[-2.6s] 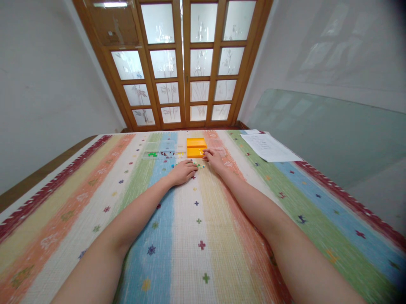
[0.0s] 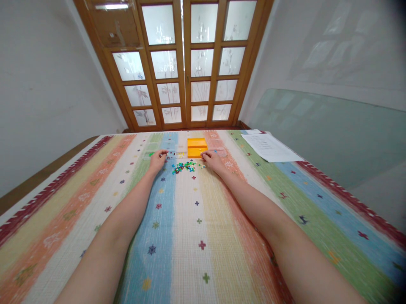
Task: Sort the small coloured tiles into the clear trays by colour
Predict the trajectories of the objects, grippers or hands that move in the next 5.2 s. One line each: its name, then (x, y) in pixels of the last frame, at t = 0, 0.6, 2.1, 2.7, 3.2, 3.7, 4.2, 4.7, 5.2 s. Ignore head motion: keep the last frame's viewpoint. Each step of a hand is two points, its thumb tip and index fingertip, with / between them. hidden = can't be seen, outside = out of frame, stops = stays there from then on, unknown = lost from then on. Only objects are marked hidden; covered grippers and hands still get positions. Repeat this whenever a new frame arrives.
left hand: (166, 155)/(168, 153) (167, 156)/(167, 149) (171, 158)/(173, 154) (171, 159)/(173, 155) (171, 159)/(174, 155) (170, 158)/(174, 155) (178, 164)/(181, 164) stops
right hand: (204, 156)/(201, 157) (205, 162)/(201, 162) (212, 154)/(211, 153) (208, 160)/(207, 161) (206, 163)/(206, 163) (204, 161)/(204, 161) (208, 155)/(204, 150) (205, 157)/(201, 149) (205, 157)/(201, 152)

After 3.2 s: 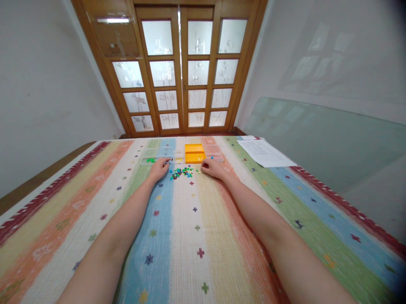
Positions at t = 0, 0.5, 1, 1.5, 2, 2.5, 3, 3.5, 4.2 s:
left hand: (168, 165)/(171, 160) (168, 164)/(171, 160) (176, 170)/(179, 170) (176, 170)/(180, 170) stops
right hand: (203, 169)/(203, 169) (202, 166)/(201, 167) (205, 160)/(201, 156) (202, 163)/(199, 155) (202, 163)/(199, 158) (202, 163)/(199, 159) stops

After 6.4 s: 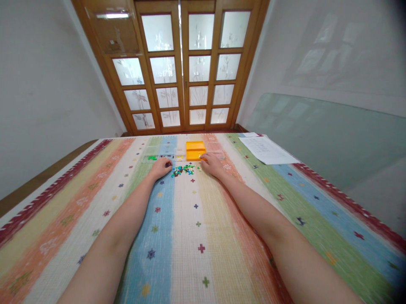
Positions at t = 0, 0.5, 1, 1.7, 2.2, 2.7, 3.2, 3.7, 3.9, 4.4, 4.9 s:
small green tile: hidden hidden hidden hidden hidden hidden hidden (176, 167) (173, 161) (150, 154) hidden
left hand: (170, 168)/(172, 167) (174, 166)/(176, 165) (187, 167)/(188, 167) (186, 167)/(188, 166) (175, 164)/(177, 164) (175, 166)/(177, 166) (176, 166)/(179, 167) (176, 169)/(177, 168) (174, 165)/(175, 164) (151, 154)/(152, 153) (157, 157)/(157, 153)
right hand: (203, 161)/(200, 160) (201, 163)/(199, 164) (192, 166)/(191, 166) (196, 163)/(196, 165) (216, 152)/(215, 153) (212, 154)/(210, 154) (207, 158)/(205, 157) (206, 158)/(204, 158) stops

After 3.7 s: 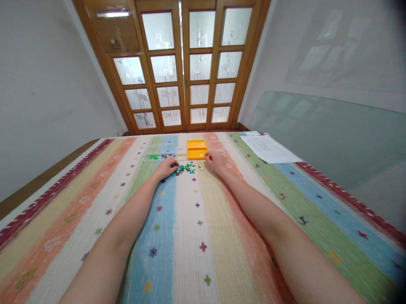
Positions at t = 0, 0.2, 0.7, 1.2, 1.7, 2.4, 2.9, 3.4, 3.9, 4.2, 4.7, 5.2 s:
small green tile: (177, 166) (175, 160) (151, 153) hidden hidden hidden hidden hidden hidden hidden hidden hidden
small blue tile: hidden hidden hidden hidden hidden hidden hidden hidden (195, 164) (210, 154) (217, 152) hidden
left hand: (177, 168)/(179, 167) (175, 164)/(176, 163) (152, 153)/(153, 152) (158, 156)/(159, 152) (173, 170)/(175, 169) (187, 166)/(188, 166) (190, 168)/(191, 168) (186, 167)/(187, 167) (187, 170)/(189, 169) (187, 170)/(190, 170) (188, 170)/(188, 172) (185, 169)/(186, 170)
right hand: (208, 157)/(205, 157) (207, 157)/(205, 157) (207, 157)/(204, 158) (206, 158)/(204, 159) (206, 158)/(204, 159) (198, 163)/(196, 164) (194, 167)/(192, 168) (193, 170)/(191, 170) (196, 165)/(195, 166) (210, 155)/(208, 156) (218, 152)/(217, 152) (209, 158)/(206, 157)

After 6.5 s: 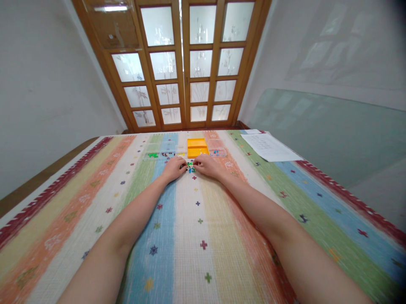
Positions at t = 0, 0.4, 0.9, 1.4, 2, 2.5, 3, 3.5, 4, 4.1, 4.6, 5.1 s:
small green tile: hidden hidden (188, 168) (175, 156) (147, 151) hidden hidden hidden hidden hidden hidden hidden
small green tile: hidden hidden hidden hidden hidden hidden hidden (186, 161) (152, 153) (151, 153) hidden hidden
left hand: (187, 167)/(186, 168) (184, 167)/(184, 168) (188, 174)/(189, 174) (175, 159)/(176, 156) (150, 155)/(148, 150) (174, 158)/(177, 157) (193, 173)/(196, 172) (185, 164)/(187, 164) (152, 153)/(153, 151) (151, 152)/(152, 151) (158, 155)/(160, 151) (177, 165)/(182, 163)

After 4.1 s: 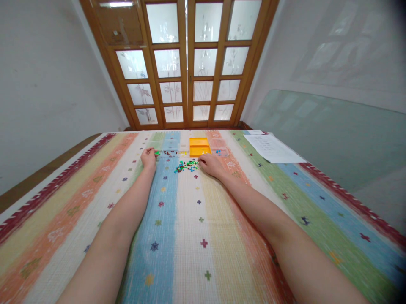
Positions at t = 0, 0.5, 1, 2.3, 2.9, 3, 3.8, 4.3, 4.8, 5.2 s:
small green tile: hidden hidden hidden (176, 160) (159, 151) (155, 150) hidden hidden hidden hidden
left hand: (154, 150)/(154, 148) (160, 153)/(162, 149) (179, 163)/(183, 161) (176, 161)/(176, 162) (159, 150)/(160, 150) (156, 150)/(156, 149) (147, 154)/(148, 148) (160, 153)/(163, 150) (179, 165)/(182, 165) (180, 166)/(181, 166)

